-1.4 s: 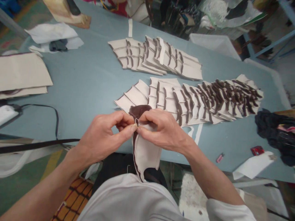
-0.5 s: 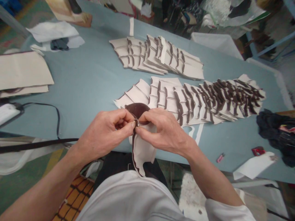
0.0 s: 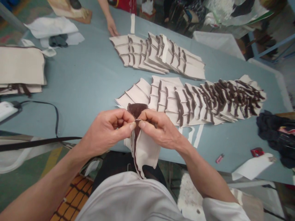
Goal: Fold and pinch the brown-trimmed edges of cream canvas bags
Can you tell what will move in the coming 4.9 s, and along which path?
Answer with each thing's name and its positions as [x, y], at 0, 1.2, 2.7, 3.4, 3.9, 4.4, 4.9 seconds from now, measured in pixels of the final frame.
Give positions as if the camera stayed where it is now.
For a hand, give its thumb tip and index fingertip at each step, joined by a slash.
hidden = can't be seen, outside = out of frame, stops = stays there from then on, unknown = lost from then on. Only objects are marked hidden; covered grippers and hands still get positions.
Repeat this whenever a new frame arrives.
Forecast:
cream canvas bag with brown lining: [143, 145] [138, 154] [135, 167] [139, 168] [139, 159] [138, 156] [137, 154]
left hand: [136, 126]/[131, 131] [136, 141]/[133, 145] [133, 148]/[132, 155] [141, 151]/[133, 155] [136, 142]/[133, 148] [131, 139]/[125, 144] [133, 133]/[127, 139]
right hand: [140, 123]/[144, 130] [143, 140]/[147, 147] [139, 149]/[145, 158] [140, 148]/[145, 156] [145, 139]/[144, 142] [139, 134]/[138, 138] [137, 137]/[143, 138]

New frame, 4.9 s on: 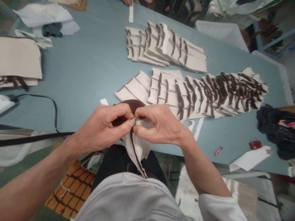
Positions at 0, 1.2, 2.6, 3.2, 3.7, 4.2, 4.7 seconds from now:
cream canvas bag with brown lining: [137, 142] [146, 144] [136, 145] [135, 143] [117, 167] [116, 161] [130, 174]
left hand: [132, 122]/[127, 128] [125, 126]/[132, 130] [131, 119]/[132, 125] [131, 125]/[122, 131] [134, 138]/[110, 146] [123, 122]/[110, 136] [97, 137]/[85, 145]
right hand: [137, 126]/[143, 127] [139, 128]/[142, 131] [134, 126]/[138, 127] [142, 125]/[141, 131] [123, 138]/[142, 130] [113, 128]/[143, 130] [162, 131]/[165, 136]

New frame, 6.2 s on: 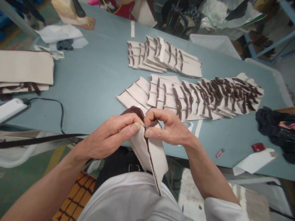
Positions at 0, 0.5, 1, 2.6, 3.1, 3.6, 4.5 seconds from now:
cream canvas bag with brown lining: [148, 149] [140, 143] [143, 144] [146, 148] [146, 122] [153, 117] [147, 117]
white fabric strip: [180, 131] [180, 131] [180, 131] [180, 131] [180, 131] [179, 123] [148, 112]
left hand: [140, 125]/[136, 138] [140, 120]/[134, 133] [143, 129]/[133, 135] [128, 112]/[121, 128] unknown
right hand: [137, 136]/[150, 130] [142, 125]/[150, 127] [136, 131]/[149, 129] [130, 127]/[135, 124] [153, 124]/[158, 117] [178, 125]/[181, 124] [160, 119]/[156, 121]

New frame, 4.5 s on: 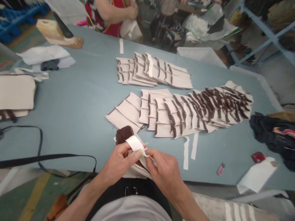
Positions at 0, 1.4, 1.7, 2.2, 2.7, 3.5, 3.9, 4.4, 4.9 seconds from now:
cream canvas bag with brown lining: [134, 153] [114, 186] [113, 193] [104, 198] [109, 201] [116, 193] [114, 190] [114, 188] [112, 184]
white fabric strip: [136, 144] [126, 158] [120, 163] [104, 165] [110, 175] [119, 176] [117, 173] [117, 169] [117, 165]
left hand: [144, 154]/[146, 149] [108, 176]/[113, 181] [117, 171]/[123, 177] [109, 167]/[112, 174] [110, 184]/[115, 187] [116, 175]/[120, 174] [114, 169]/[120, 169] [114, 167]/[117, 171] [113, 161]/[114, 169]
right hand: [150, 154]/[145, 156] [124, 159]/[126, 164] [124, 164]/[118, 169] [117, 180]/[104, 168] [110, 173]/[113, 177] [119, 174]/[124, 177] [121, 169]/[123, 175] [120, 166]/[124, 172] [118, 163]/[122, 168]

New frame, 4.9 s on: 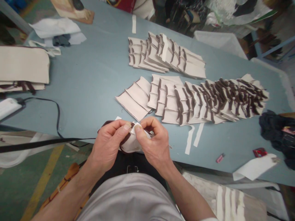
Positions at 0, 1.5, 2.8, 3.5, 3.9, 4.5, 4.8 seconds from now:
cream canvas bag with brown lining: [131, 142] [111, 124] [127, 147] [129, 150] [128, 146] [126, 144] [124, 149]
white fabric strip: [135, 129] [131, 124] [128, 140] [123, 159] [128, 149] [132, 153] [130, 156]
left hand: [132, 125]/[131, 133] [127, 123]/[129, 125] [119, 132]/[129, 132] [112, 140]/[122, 141] [118, 136]/[130, 140] [122, 137]/[121, 144] [118, 134]/[122, 137]
right hand: [137, 126]/[140, 131] [134, 115]/[131, 115] [120, 144]/[120, 115] [119, 146]/[136, 145] [126, 127]/[134, 140] [121, 132]/[135, 140] [120, 139]/[136, 144]

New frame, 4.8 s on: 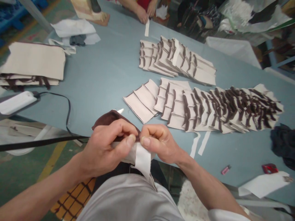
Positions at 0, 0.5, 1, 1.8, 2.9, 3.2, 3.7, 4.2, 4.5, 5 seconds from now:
cream canvas bag with brown lining: [131, 150] [139, 158] [136, 144] [119, 175] [62, 181] outside outside hidden hidden hidden
white fabric strip: [143, 161] [130, 157] [127, 180] [112, 196] [63, 172] outside hidden hidden hidden hidden
cream canvas piece with brown-trimmed pleats: [142, 101] [142, 101] [142, 101] [142, 101] [142, 101] [142, 101] [142, 101] [138, 99] [139, 97] [136, 117]
left hand: [131, 137]/[135, 140] [133, 132]/[125, 138] [142, 156]/[119, 162] [112, 171]/[95, 187] [29, 176]/[34, 177] outside unknown
right hand: [137, 143]/[148, 148] [134, 137]/[143, 146] [127, 154]/[144, 159] [101, 171]/[109, 173] [122, 138]/[127, 144] [121, 135]/[125, 140] [121, 132]/[125, 136] [139, 117]/[144, 114] [138, 114]/[141, 110] [148, 136]/[143, 134]

